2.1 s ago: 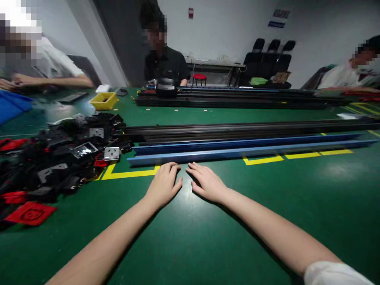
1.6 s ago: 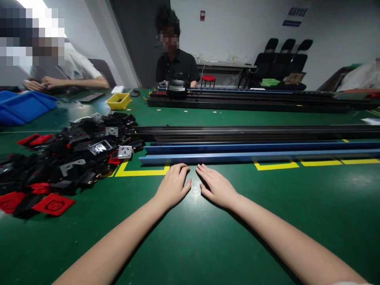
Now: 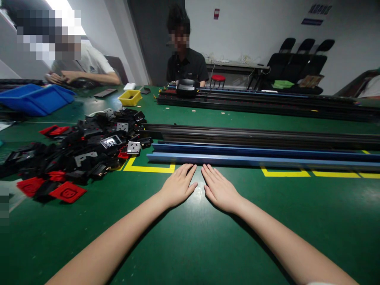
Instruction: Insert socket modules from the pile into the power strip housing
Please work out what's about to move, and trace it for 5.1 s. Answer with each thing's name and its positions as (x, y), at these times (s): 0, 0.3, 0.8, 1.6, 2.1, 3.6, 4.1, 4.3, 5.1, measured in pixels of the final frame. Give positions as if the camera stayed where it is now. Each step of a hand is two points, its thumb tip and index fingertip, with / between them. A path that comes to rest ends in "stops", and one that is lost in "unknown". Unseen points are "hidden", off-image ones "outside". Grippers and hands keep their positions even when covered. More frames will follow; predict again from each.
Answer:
right hand: (205, 187)/(202, 170) (205, 187)/(201, 170) (205, 187)/(201, 170) (205, 186)/(201, 169) (205, 187)/(200, 169) (205, 187)/(201, 169) (205, 187)/(201, 169) (204, 187)/(201, 169) (204, 177)/(198, 164)

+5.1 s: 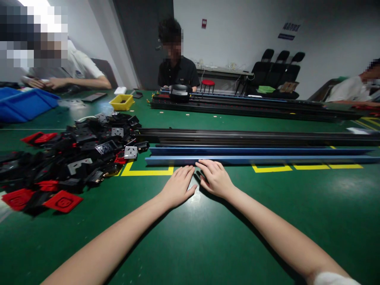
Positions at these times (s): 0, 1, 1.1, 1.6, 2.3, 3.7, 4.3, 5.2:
long blue power strip housing: (260, 156) (251, 153) (250, 153) (247, 153) (248, 155) (244, 156) (240, 156) (240, 156)
dark square socket module: (131, 152) (131, 152) (131, 152) (131, 152) (132, 151) hidden (138, 156) (139, 156)
left hand: (196, 186)/(195, 170) (196, 185)/(194, 169) (196, 185)/(194, 170) (162, 158)/(165, 158) (131, 154)/(136, 147) unknown
right hand: (202, 177)/(195, 165) (195, 161)/(202, 161) (195, 161)/(202, 162) (194, 164)/(203, 164) (191, 164)/(199, 163) stops

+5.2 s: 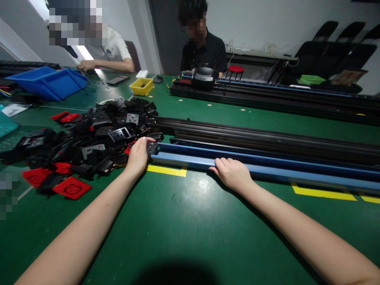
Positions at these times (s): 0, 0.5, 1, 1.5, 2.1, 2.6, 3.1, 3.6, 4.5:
long blue power strip housing: (280, 169) (279, 169) (280, 169) (280, 169) (294, 170) (290, 169) (288, 168) (279, 166) (273, 165)
dark square socket module: (152, 148) (153, 148) (155, 148) (161, 150) (164, 150) (166, 151) hidden hidden (190, 157)
left hand: (145, 137)/(154, 142) (145, 136)/(157, 139) (147, 139)/(156, 137) (160, 146)/(161, 138) (162, 147)/(152, 152) (164, 148)/(156, 153) (154, 141)/(156, 149) stops
right hand: (210, 168)/(219, 167) (211, 168)/(219, 168) (210, 167)/(219, 167) (211, 167)/(219, 168) (206, 170)/(201, 154) (180, 166)/(175, 148) (172, 167)/(163, 151) (190, 170)/(182, 155) (190, 172)/(186, 154)

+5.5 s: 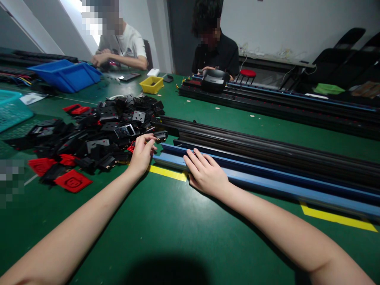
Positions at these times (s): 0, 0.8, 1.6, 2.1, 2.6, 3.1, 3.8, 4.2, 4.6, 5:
long blue power strip housing: (283, 182) (283, 182) (282, 182) (279, 182) (278, 182) (277, 182) stops
dark square socket module: (160, 137) (160, 137) (157, 136) (158, 137) (158, 139) (156, 143) (154, 145) (154, 145) (154, 146) (154, 148)

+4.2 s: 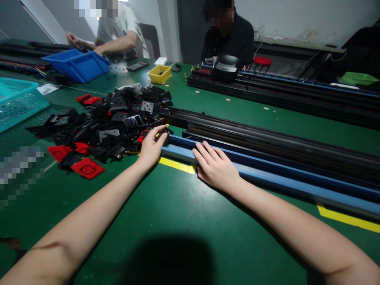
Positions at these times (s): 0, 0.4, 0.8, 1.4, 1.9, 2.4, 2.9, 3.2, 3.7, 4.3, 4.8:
long blue power strip housing: (290, 179) (290, 179) (293, 179) (296, 180) (300, 180) (301, 181) (300, 181) (300, 181) (300, 181) (295, 180) (293, 180)

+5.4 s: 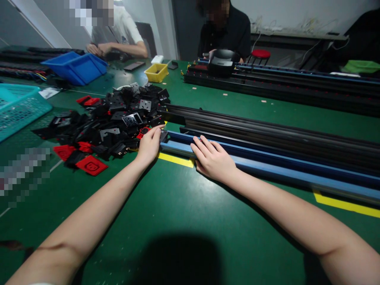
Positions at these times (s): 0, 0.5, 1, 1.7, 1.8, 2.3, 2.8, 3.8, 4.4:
dark square socket module: (163, 136) (164, 136) (163, 135) (168, 138) (168, 138) (174, 140) (181, 141) (189, 144) (187, 142)
left hand: (159, 129)/(165, 127) (159, 128)/(164, 127) (159, 128)/(166, 131) (165, 133)/(167, 130) (166, 134)/(166, 129) (170, 135)/(169, 130) (175, 140)/(174, 139) (191, 157)/(188, 139) (189, 154)/(183, 131)
right hand: (197, 161)/(191, 145) (197, 161)/(192, 145) (197, 161)/(192, 145) (197, 162)/(191, 145) (197, 161)/(191, 145) (198, 160)/(192, 142) (200, 158)/(194, 137) (199, 159)/(193, 140) (198, 159)/(188, 144)

